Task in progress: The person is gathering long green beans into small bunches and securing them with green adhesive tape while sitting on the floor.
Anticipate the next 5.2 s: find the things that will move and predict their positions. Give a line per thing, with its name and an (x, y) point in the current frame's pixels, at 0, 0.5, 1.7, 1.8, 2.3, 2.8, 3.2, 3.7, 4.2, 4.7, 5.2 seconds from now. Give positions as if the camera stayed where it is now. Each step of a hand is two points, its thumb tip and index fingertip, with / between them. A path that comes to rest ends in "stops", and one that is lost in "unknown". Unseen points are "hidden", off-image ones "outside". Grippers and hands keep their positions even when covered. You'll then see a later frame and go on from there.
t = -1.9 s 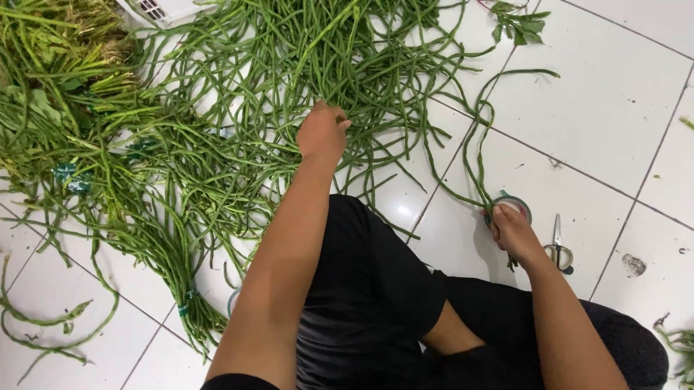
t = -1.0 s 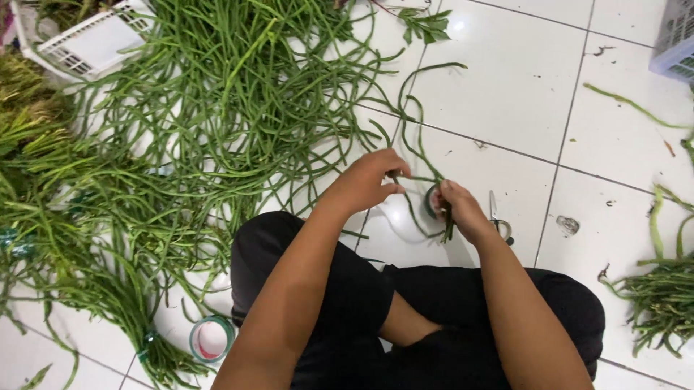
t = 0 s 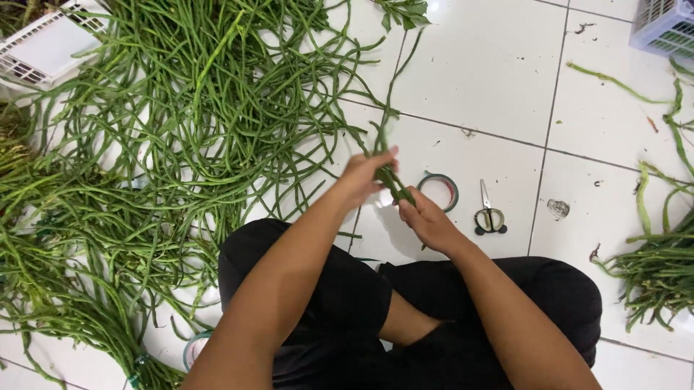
small bunch of long green beans: (385, 168) (353, 170) (407, 172) (410, 172) (442, 155) (436, 158) (425, 170) (420, 171) (496, 164) (492, 142) (497, 141)
left hand: (395, 149)/(394, 161) (328, 126)/(339, 140) (333, 168)/(329, 162) (344, 162)/(336, 148) (368, 163)/(365, 160) (400, 183)/(399, 180) (406, 166)/(407, 168) (387, 174)/(399, 146) (357, 189)/(336, 136) (316, 175)/(317, 155) (314, 164)/(303, 159)
right hand: (404, 199)/(394, 208) (398, 204)/(395, 216) (416, 188)/(413, 204) (419, 185)/(413, 202) (455, 167)/(438, 172) (444, 171)/(431, 180) (432, 178)/(420, 181) (435, 185)/(433, 198) (527, 197)/(515, 191) (516, 171)/(507, 172) (511, 168)/(503, 170)

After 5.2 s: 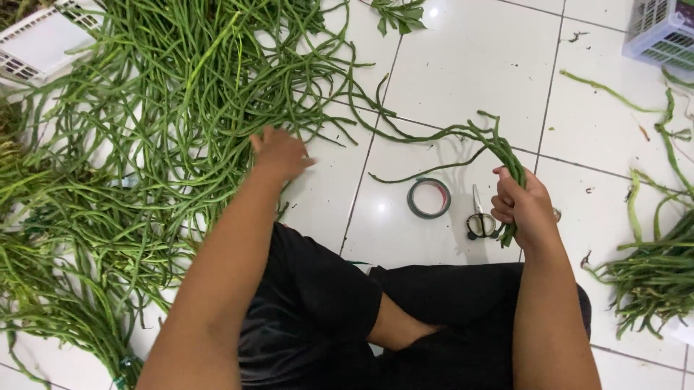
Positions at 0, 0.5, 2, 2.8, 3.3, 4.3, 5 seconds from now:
small bunch of long green beans: (490, 141) (460, 159) (442, 124) (422, 132) (425, 127) (432, 136) (433, 136)
roll of green tape: (428, 198) (428, 198) (428, 198) (426, 199) (419, 188) (416, 185) (419, 183)
left hand: (309, 160)/(298, 156) (441, 198)/(420, 181) (410, 162)/(408, 166) (394, 169)/(389, 179) (409, 170)/(400, 175) (407, 174)/(402, 180) (410, 170)/(409, 173)
right hand: (504, 168)/(496, 170) (461, 169)/(451, 175) (452, 100)/(463, 115) (436, 190)/(445, 178) (418, 194)/(418, 182) (414, 186)/(420, 170) (426, 178)/(421, 181)

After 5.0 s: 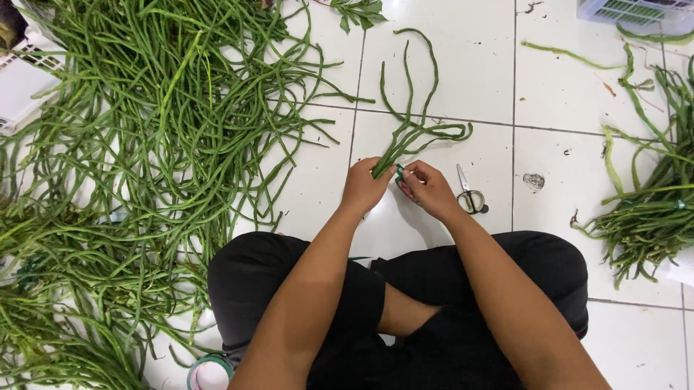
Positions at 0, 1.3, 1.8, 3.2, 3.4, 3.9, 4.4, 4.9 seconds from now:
small bunch of long green beans: (407, 132) (408, 131) (410, 134) (408, 134) (409, 136) (410, 133) (419, 125) (424, 125)
roll of green tape: (400, 179) (398, 182) (400, 179) (389, 173) (382, 165) (377, 160) (396, 157) (400, 158)
left hand: (391, 168)/(390, 171) (385, 160)/(392, 162) (390, 167)/(399, 151) (383, 162)/(390, 173) (386, 169)/(392, 170) (392, 164)/(386, 167) (391, 188)/(393, 180) (382, 178)/(378, 181)
right hand: (407, 174)/(402, 177) (403, 173)/(397, 177) (402, 174)/(397, 177) (399, 179)/(391, 173) (401, 177)/(394, 171) (400, 175)/(396, 173) (398, 164)/(409, 144) (402, 162)/(401, 159)

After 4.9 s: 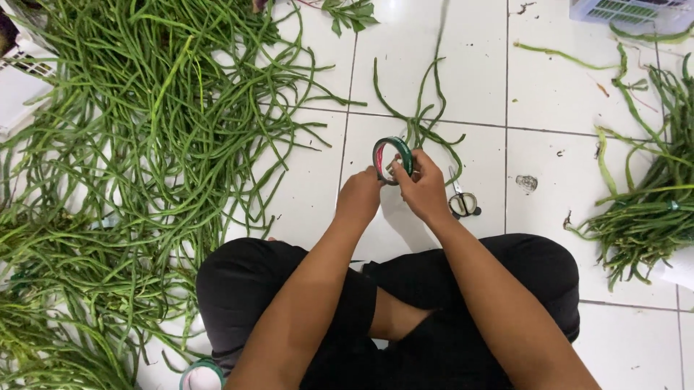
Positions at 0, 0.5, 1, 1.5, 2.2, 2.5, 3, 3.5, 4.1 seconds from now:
small bunch of long green beans: (418, 127) (426, 127) (432, 129) (427, 128) (424, 134) (425, 132) (423, 134) (425, 133) (429, 140)
roll of green tape: (393, 160) (401, 168) (431, 181) (422, 183) (400, 185) (396, 187) (396, 188) (394, 203) (395, 206)
left hand: (377, 180)/(373, 183) (382, 184)/(381, 183) (404, 175)/(413, 175) (398, 152)/(405, 162) (398, 173)/(391, 166) (395, 171)/(391, 165) (396, 176)/(393, 166) (394, 182)/(394, 170) (397, 181)/(395, 173)
right hand: (395, 164)/(394, 160) (400, 163)/(403, 177) (431, 184)/(446, 202) (421, 197)/(432, 204) (399, 188)/(398, 182) (399, 186)/(396, 181) (397, 189)/(397, 184) (389, 195)/(394, 187) (468, 196)/(475, 194)

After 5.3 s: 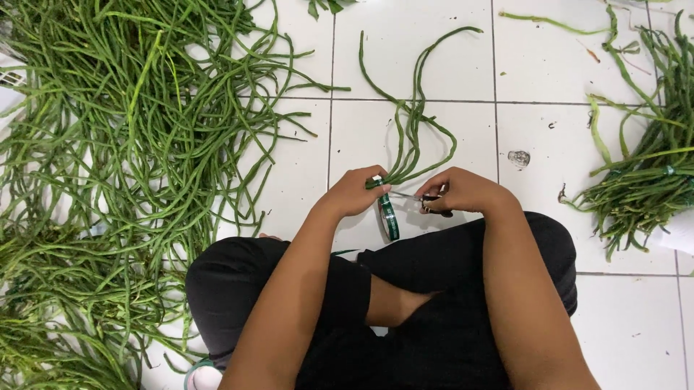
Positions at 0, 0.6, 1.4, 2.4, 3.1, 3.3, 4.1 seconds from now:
small bunch of long green beans: (412, 132) (420, 138) (420, 135) (408, 123) (403, 122) (405, 125) (379, 112)
roll of green tape: (387, 217) (395, 225) (393, 226) (390, 184) (390, 192) (395, 193) (390, 189)
small scissors: (423, 200) (425, 200) (427, 198) hidden (435, 184) stops
left hand: (385, 185)/(386, 182) (395, 195)/(396, 192) (391, 209)/(395, 193) (382, 178)/(379, 161) (374, 174)/(373, 156) (379, 175)/(380, 159) (343, 151)/(356, 157)
right hand: (429, 209)/(421, 200) (428, 209)/(419, 198) (437, 205)/(428, 194) (400, 195)/(389, 165) (382, 177)/(383, 168) (390, 173)/(389, 173) (388, 176)/(383, 174)

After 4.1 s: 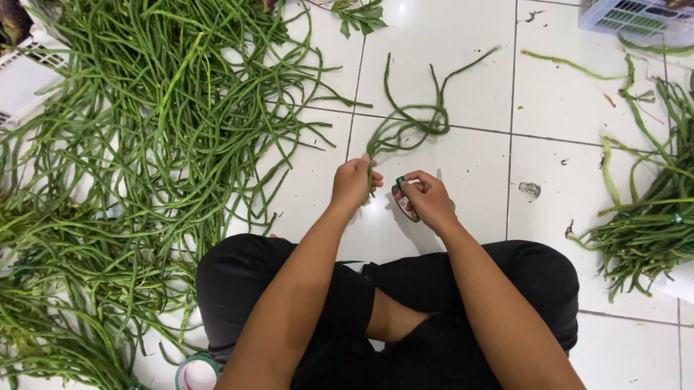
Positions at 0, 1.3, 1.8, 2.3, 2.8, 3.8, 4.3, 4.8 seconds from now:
small bunch of long green beans: (403, 125) hidden (101, 331) (103, 338) stops
roll of green tape: (406, 199) (405, 198) (399, 202) (400, 200) (395, 203) (387, 210) stops
single long green bean: hidden hidden hidden hidden hidden hidden (346, 104) (367, 146)
left hand: (364, 158)/(375, 165) (33, 67)/(49, 57) (146, 364)/(122, 363) (161, 318)/(116, 328) (278, 213)/(284, 199) (205, 182)/(206, 177) (312, 122)/(319, 113) (353, 115)/(353, 106)
right hand: (405, 187)/(400, 184) (410, 177)/(409, 173) (406, 177)/(406, 173) (410, 179)/(410, 176) (397, 207)/(396, 195) (388, 213)/(394, 187) (387, 201)/(386, 190) (374, 210)/(371, 202)

